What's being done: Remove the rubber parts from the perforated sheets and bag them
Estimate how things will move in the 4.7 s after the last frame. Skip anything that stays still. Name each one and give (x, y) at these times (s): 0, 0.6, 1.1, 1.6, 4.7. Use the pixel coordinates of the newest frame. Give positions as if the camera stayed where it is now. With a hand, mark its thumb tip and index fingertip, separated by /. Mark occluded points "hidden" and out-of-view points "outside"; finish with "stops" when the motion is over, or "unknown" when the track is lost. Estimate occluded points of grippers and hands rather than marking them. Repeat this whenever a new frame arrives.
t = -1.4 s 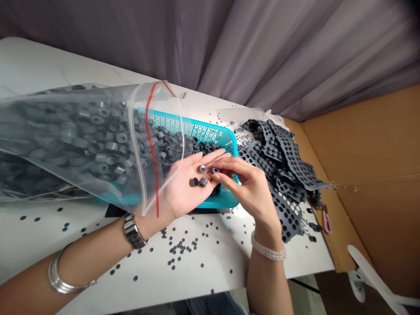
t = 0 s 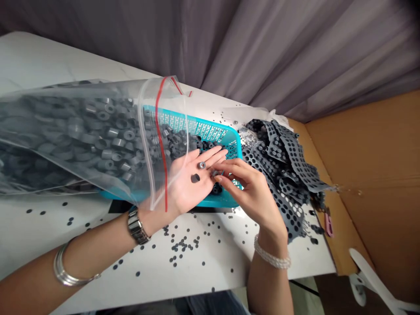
small dark rubber ring: (215, 174) (243, 159) (236, 171) hidden hidden
right hand: (219, 177)/(210, 171) (240, 159)/(230, 160) (249, 161)/(233, 157) (240, 158)/(232, 160) (204, 158)/(200, 136)

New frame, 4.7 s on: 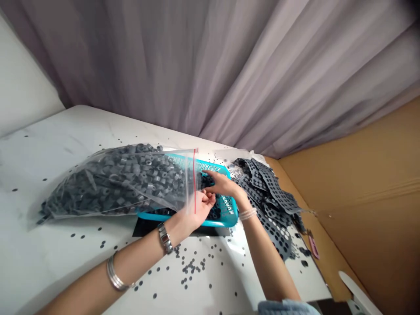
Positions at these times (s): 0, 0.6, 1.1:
handful of dark rubber rings: (207, 181) (222, 182) (212, 196)
right hand: (205, 189)/(202, 172) (219, 186)/(215, 184) (219, 203)/(205, 194)

